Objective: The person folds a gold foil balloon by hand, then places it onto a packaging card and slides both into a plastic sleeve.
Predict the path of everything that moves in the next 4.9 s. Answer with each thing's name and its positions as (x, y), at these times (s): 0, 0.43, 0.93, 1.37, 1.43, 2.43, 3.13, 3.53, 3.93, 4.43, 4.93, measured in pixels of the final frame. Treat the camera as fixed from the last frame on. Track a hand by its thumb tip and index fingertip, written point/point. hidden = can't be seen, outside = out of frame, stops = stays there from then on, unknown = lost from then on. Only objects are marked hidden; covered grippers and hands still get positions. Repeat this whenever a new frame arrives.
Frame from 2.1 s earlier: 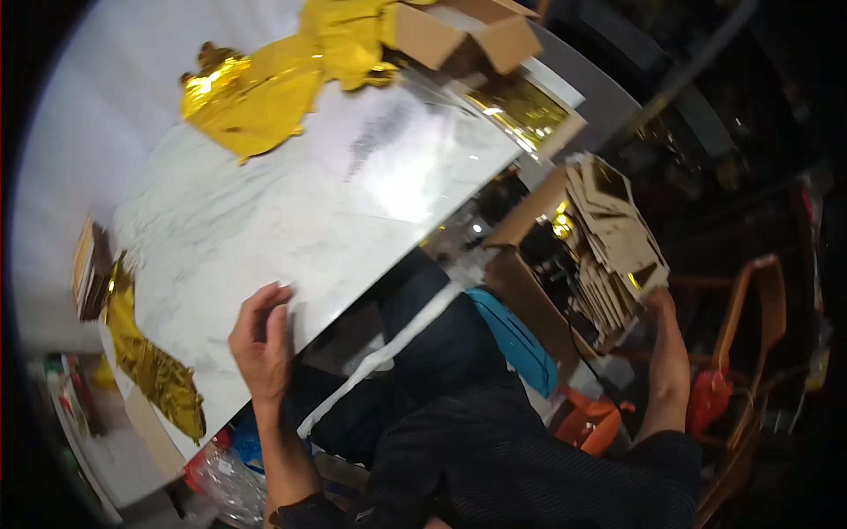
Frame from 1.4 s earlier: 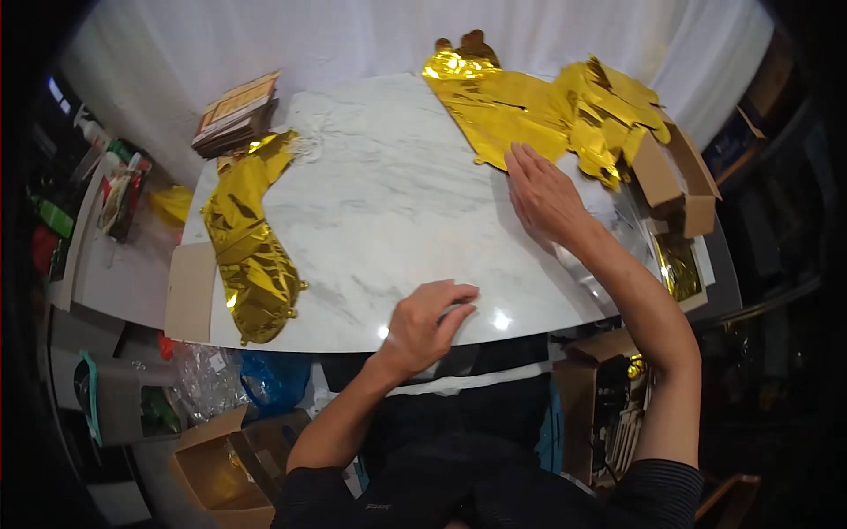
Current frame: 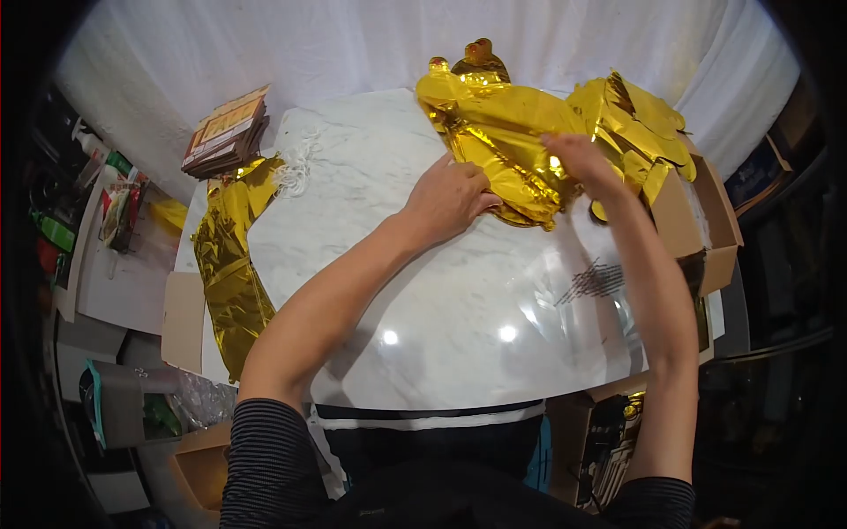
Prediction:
gold foil letter A balloon: (510, 139) (518, 87) (651, 11) (617, 60) (609, 70) (427, 295) (409, 286) (380, 275) stops
gold foil number 1 balloon: (230, 264) (230, 264) (230, 264) (230, 264) (230, 264) (230, 264) (230, 264) (230, 264) (246, 281) (250, 274) (254, 272)
left hand: (493, 199)/(481, 198) (486, 135)/(477, 123) (485, 150)/(468, 116) unknown
right hand: (540, 138)/(546, 156) (553, 34)/(561, 46) unknown

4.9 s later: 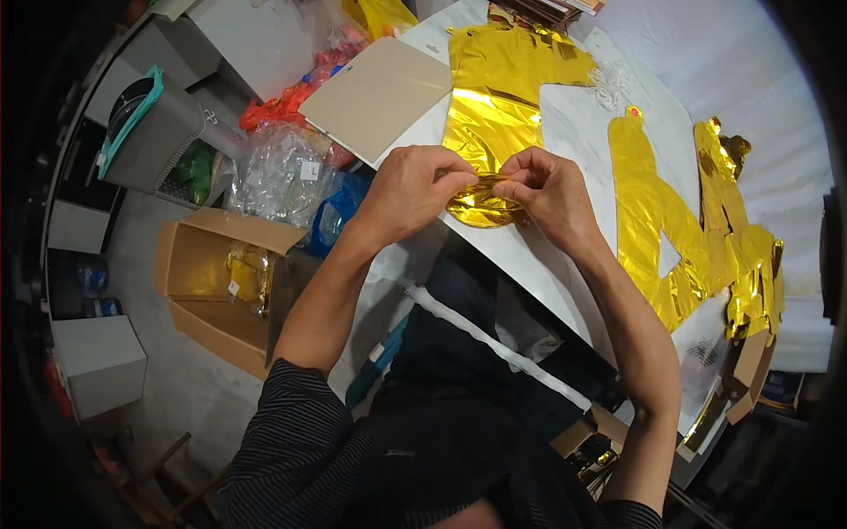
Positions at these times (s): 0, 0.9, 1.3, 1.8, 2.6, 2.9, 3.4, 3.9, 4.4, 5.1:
gold foil number 1 balloon: (495, 116) (497, 115) (495, 114) (495, 113) (496, 113) (496, 112) (505, 108) (527, 45) outside (770, 224)
left hand: (468, 179)/(461, 174) (462, 189)/(469, 171) (459, 170)/(454, 171) (463, 180)/(460, 174) (463, 182)/(457, 177) (460, 178)/(455, 170) (459, 143)/(456, 124) (494, 132)/(490, 128) (508, 91)/(504, 62) (784, 195)/(777, 172)
right hand: (499, 187)/(504, 175) (492, 206)/(499, 199) (497, 192)/(495, 187) (494, 220)/(493, 204) (494, 198)/(499, 194) (489, 194)/(500, 152) (520, 114)/(522, 119) outside unknown

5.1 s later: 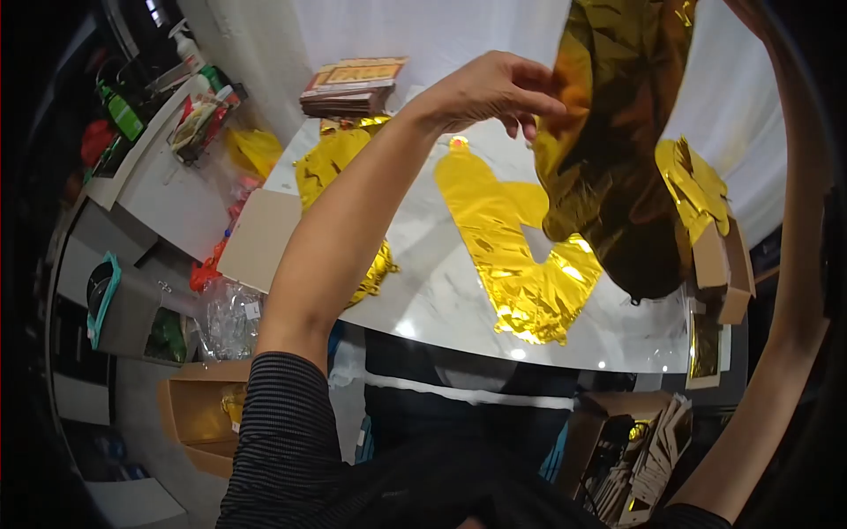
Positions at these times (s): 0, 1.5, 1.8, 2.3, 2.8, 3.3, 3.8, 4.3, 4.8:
gold foil number 1 balloon: (615, 139) (540, 250) (541, 245) (536, 246) (535, 247) (533, 245) (537, 248) (547, 250) (547, 250)
left hand: (562, 111)/(556, 96) (526, 156)/(516, 138) (525, 158)/(520, 139) (517, 155)/(517, 137) (511, 155)/(512, 140) (511, 155)/(513, 137) (512, 191)/(517, 182) (514, 193)/(517, 183) (560, 190)/(567, 178)

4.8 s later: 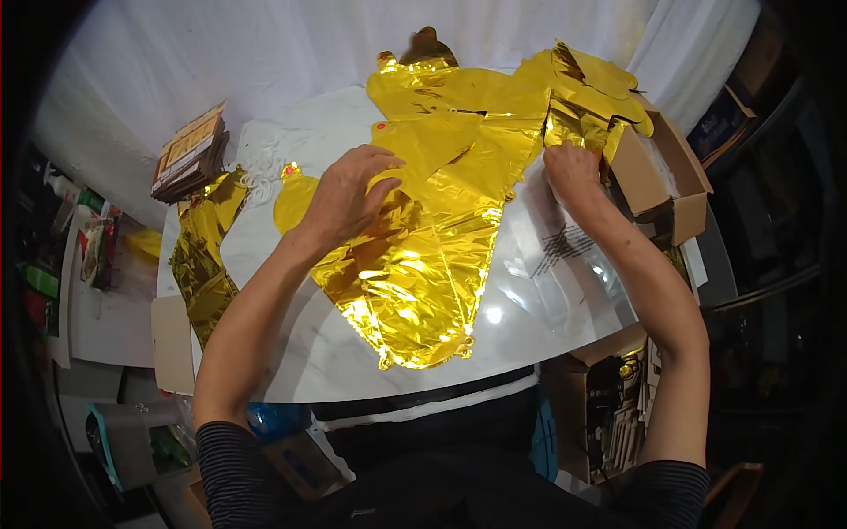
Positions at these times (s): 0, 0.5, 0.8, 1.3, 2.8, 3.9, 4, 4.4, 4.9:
wide shaped gold foil balloon: (589, 103) (585, 109) (583, 104) (605, 74) (667, 58) (448, 200) (442, 206) (433, 234) (423, 239)
left hand: (393, 182)/(396, 163) (446, 165)/(452, 144) (522, 150)/(521, 125) (590, 122)/(590, 97) (612, 104)/(605, 82) (347, 116)/(363, 105) (352, 129)/(367, 119) (362, 150)/(367, 139) (351, 164)/(361, 150)
right hand: (556, 162)/(556, 163) (582, 142)/(595, 138) (591, 125)/(599, 125) (642, 48)/(650, 58) unknown

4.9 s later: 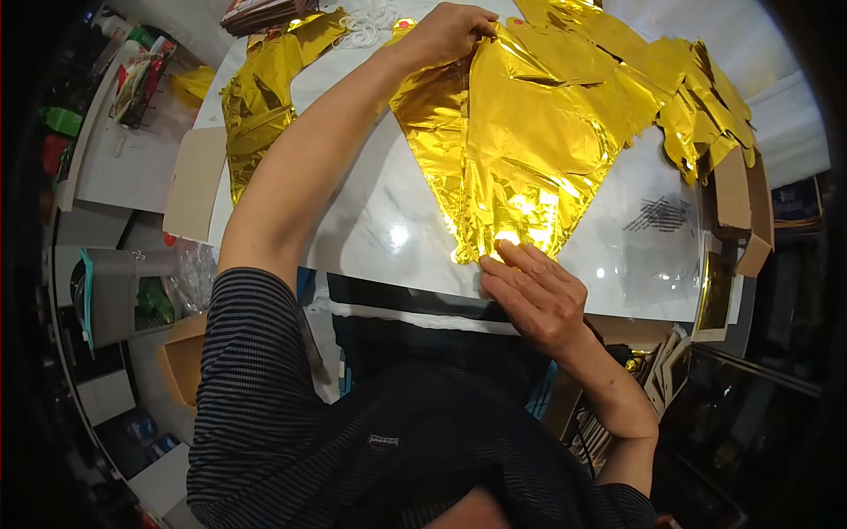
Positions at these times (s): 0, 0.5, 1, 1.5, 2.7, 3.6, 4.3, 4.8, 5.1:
gold foil letter A balloon: (434, 139) (434, 139) (434, 139) (434, 139) (434, 139) (434, 139) (429, 117) (441, 103) (496, 115)
wide shaped gold foil balloon: (536, 143) (535, 139) (534, 137) (541, 140) (530, 144) (531, 141) (530, 140) (530, 147) (551, 154)
left hand: (486, 39)/(503, 31) (475, 27)/(492, 21) (491, 22)/(499, 4) (484, 25)/(495, 11) (449, 92)/(473, 71) (445, 88)/(473, 77) (400, 70)/(366, 74) (437, 81)/(436, 71) (499, 80)/(496, 75)
right hand: (497, 287)/(493, 277) (494, 287)/(488, 277) (487, 283)/(488, 275) (486, 288)/(487, 276) (480, 305)/(486, 287) (500, 149)/(501, 120) stops

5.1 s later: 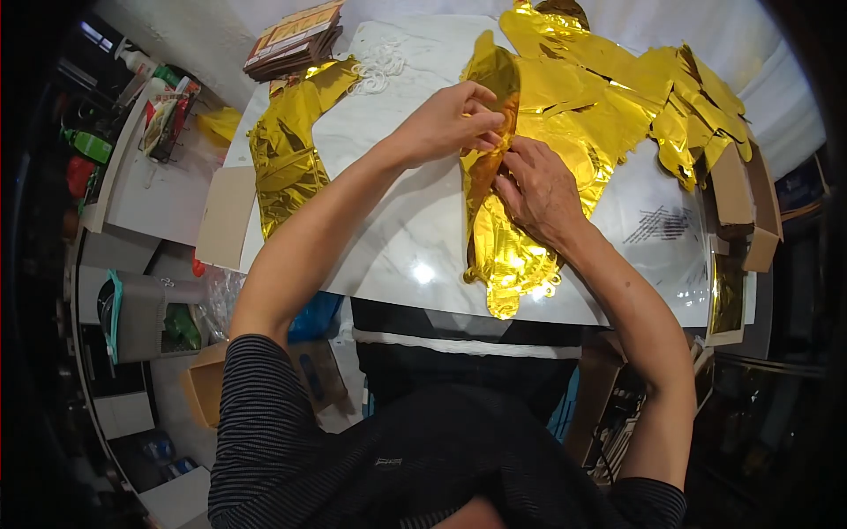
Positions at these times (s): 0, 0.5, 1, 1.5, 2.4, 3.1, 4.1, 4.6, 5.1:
gold foil letter A balloon: (487, 148) (486, 145) (487, 154) (486, 167) (484, 178) (483, 189) (481, 164) stops
wide shaped gold foil balloon: (545, 179) (545, 179) (540, 184) (535, 184) (527, 200) (524, 208) (523, 194) (529, 194) (535, 179)
left hand: (491, 116)/(490, 111) (467, 178)/(470, 127) (479, 179)/(480, 127) unknown
right hand: (502, 180)/(501, 155) (501, 179)/(500, 158) (503, 180)/(503, 157) (504, 171)/(501, 151) (483, 111)/(478, 97) (474, 106)/(480, 103) (487, 112)/(475, 95) (483, 108)/(476, 96) (521, 58)/(519, 56)

